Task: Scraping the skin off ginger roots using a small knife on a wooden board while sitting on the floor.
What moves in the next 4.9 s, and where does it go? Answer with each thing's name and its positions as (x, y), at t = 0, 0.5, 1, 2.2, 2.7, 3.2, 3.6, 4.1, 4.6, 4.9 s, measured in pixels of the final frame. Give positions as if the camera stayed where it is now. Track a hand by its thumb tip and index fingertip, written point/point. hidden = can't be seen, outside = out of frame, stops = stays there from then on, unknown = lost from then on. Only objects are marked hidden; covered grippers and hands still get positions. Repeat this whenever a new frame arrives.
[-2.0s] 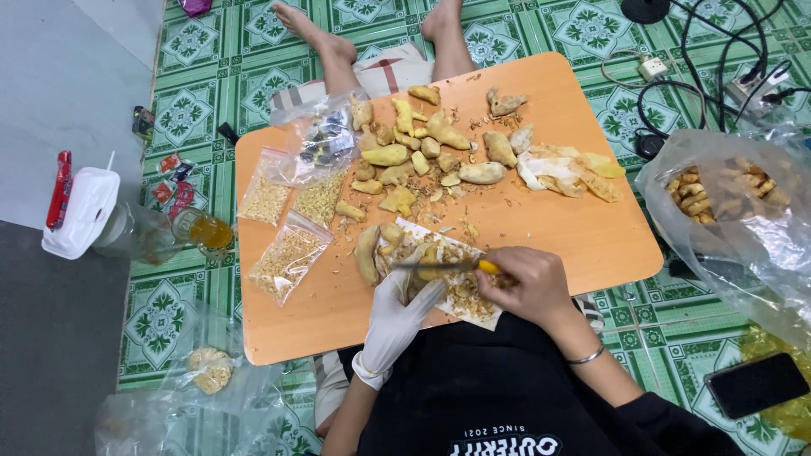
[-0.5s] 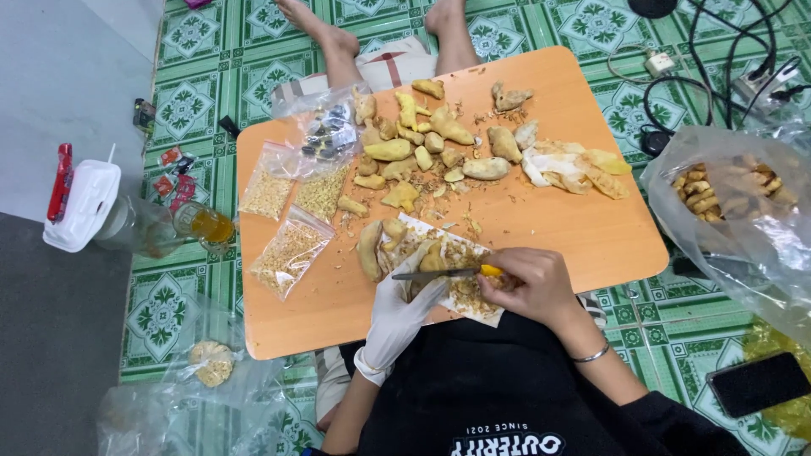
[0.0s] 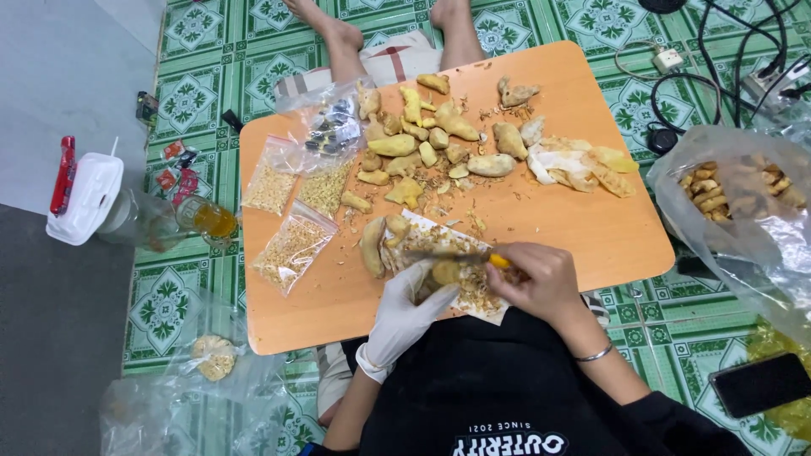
small knife with yellow handle: (466, 257) (470, 245) (461, 269) (461, 275) (473, 272) (471, 275) (470, 278) (464, 276) (468, 278) (477, 247)
left hand: (457, 289)/(453, 267) (467, 297)/(454, 265) (451, 285)/(444, 258) (457, 288)/(448, 262) (451, 288)/(444, 258) (460, 290)/(444, 253) (456, 294)/(442, 257) (458, 287)/(448, 254) (456, 289)/(449, 263) (461, 292)/(450, 260)
right hand: (487, 265)/(494, 255) (492, 255)/(497, 248) (486, 267)/(493, 271) (490, 276)/(488, 273) (494, 278)/(497, 266) (493, 279)/(495, 266) (493, 283)/(497, 272) (489, 281)/(492, 268) (489, 282)/(496, 267) (500, 261)/(505, 250)

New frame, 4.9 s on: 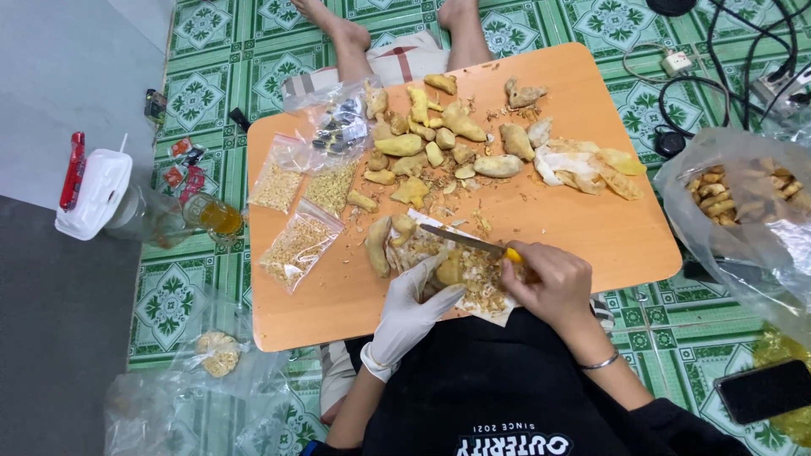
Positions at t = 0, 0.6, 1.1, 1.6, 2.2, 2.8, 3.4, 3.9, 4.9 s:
small knife with yellow handle: (483, 246) (478, 255) (484, 245) (536, 299) (546, 307) (527, 206) (478, 247) (490, 240) (477, 257)
knobby piece of ginger root: (446, 271) (441, 271) (441, 272) hidden hidden (400, 256) (421, 247) stops
left hand: (466, 290)/(456, 258) (464, 287)/(453, 264) (462, 287)/(442, 253) (414, 288)/(421, 248) (424, 287)/(431, 255) (392, 264)/(411, 238) (406, 236)/(423, 216) (406, 248)/(423, 224) (407, 243)/(425, 221)
right hand: (506, 260)/(511, 249) (502, 266)/(509, 257) (506, 258)/(511, 247) (567, 326)/(557, 330) (583, 326)/(579, 354) (553, 238)/(546, 257) (501, 265)/(503, 251) (511, 254)/(513, 241) (504, 266)/(509, 257)

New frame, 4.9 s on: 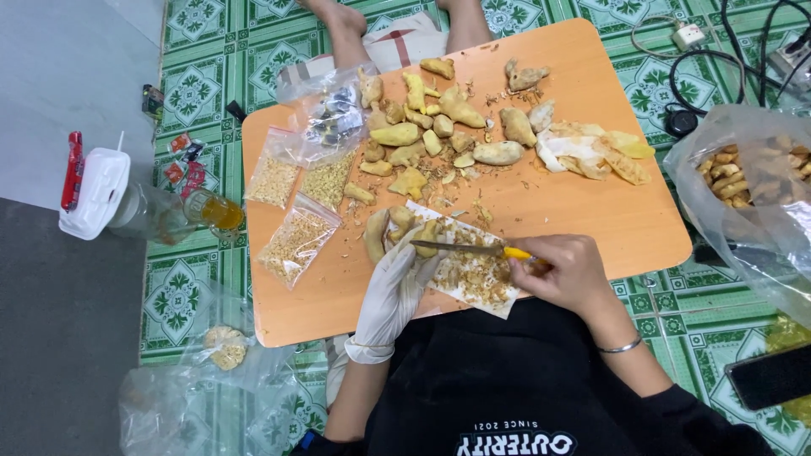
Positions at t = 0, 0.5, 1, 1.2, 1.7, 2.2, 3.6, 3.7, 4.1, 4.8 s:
left hand: (405, 239)/(423, 215) (410, 248)/(422, 226) (410, 249)/(424, 228) (414, 250)/(426, 232) (415, 250)/(425, 229) (429, 255)/(425, 226) stops

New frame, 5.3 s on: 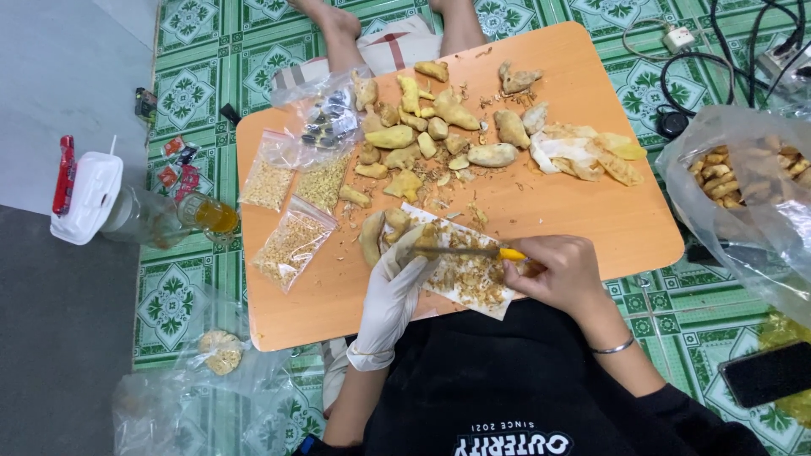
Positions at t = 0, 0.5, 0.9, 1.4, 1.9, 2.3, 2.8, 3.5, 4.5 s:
small knife with yellow handle: (475, 252) (480, 239) (479, 238) (476, 246) (483, 232) (492, 226) (489, 226) (492, 222) (474, 249)
knobby piece of ginger root: (424, 244) (424, 246) (424, 246) (424, 249) (424, 249) (394, 223) (436, 239) (438, 245) (409, 240)
left hand: (425, 256)/(421, 229) (427, 257)/(423, 229) (423, 255)/(423, 228) (430, 260)/(424, 228) (438, 264)/(428, 231) (406, 260)/(407, 216) (436, 269)/(447, 239) (449, 272)/(451, 246) (402, 251)/(409, 221)
right hand: (503, 260)/(514, 252) (507, 254)/(517, 246) (508, 254)/(517, 246) (503, 256)/(513, 250) (505, 249)/(518, 241) (516, 239)/(525, 238) (514, 241)/(526, 240) (516, 237)/(526, 238) (503, 259)/(513, 248)

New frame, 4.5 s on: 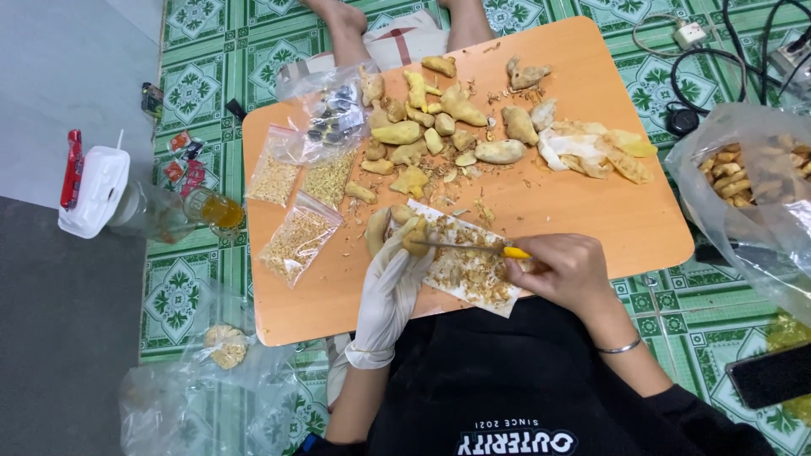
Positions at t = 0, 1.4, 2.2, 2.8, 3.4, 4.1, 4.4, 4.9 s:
left hand: (407, 249)/(415, 219) (430, 258)/(417, 228) stops

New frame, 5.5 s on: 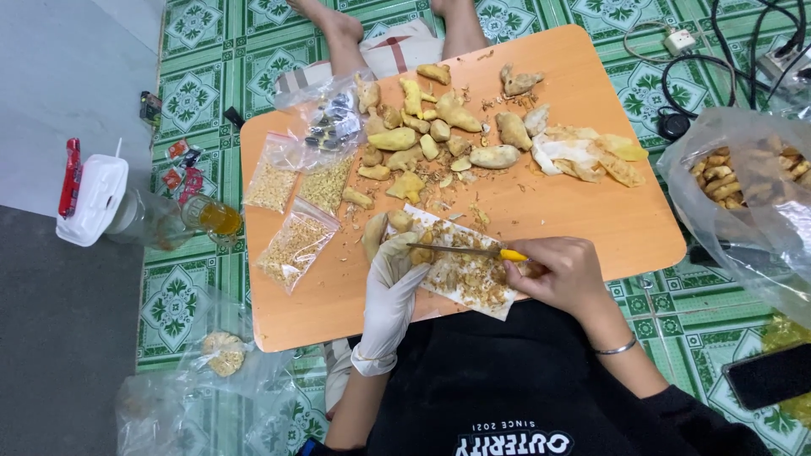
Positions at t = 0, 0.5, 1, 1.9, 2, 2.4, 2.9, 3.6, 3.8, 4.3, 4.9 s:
left hand: (431, 261)/(414, 235) (432, 261)/(415, 237) (412, 249)/(419, 232) (431, 255)/(422, 227) (432, 256)/(423, 226) (429, 257)/(420, 228) (433, 259)/(421, 232) (431, 259)/(418, 231) (430, 265)/(419, 240) (430, 263)/(418, 234) (438, 258)/(425, 230)

